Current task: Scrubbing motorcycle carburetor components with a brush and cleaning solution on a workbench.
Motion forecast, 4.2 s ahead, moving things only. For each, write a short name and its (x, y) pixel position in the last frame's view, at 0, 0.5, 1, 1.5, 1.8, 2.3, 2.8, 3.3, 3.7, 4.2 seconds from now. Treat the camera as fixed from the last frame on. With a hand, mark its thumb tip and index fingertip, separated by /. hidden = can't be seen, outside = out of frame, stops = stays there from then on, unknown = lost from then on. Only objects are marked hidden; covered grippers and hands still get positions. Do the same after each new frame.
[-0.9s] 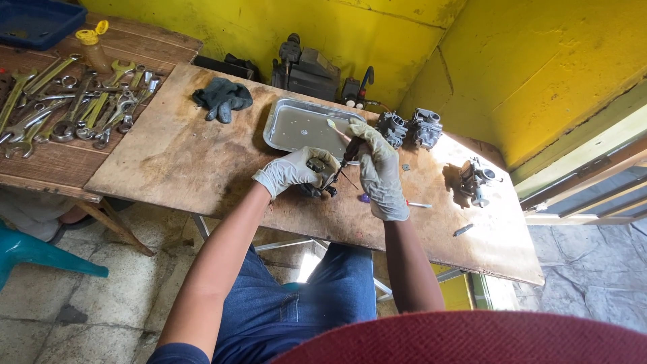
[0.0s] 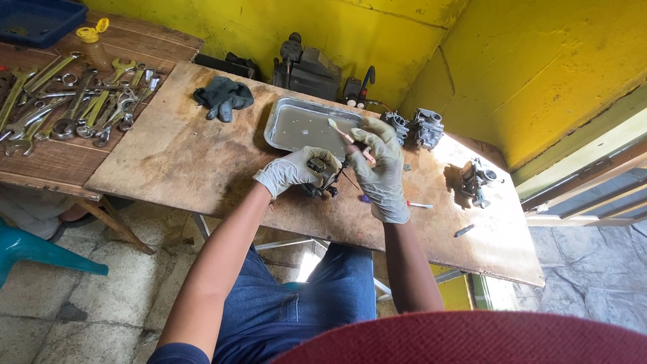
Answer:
right hand: (347, 143)/(353, 129) (373, 137)/(366, 127) (329, 187)/(338, 180) (331, 181)/(335, 178) stops

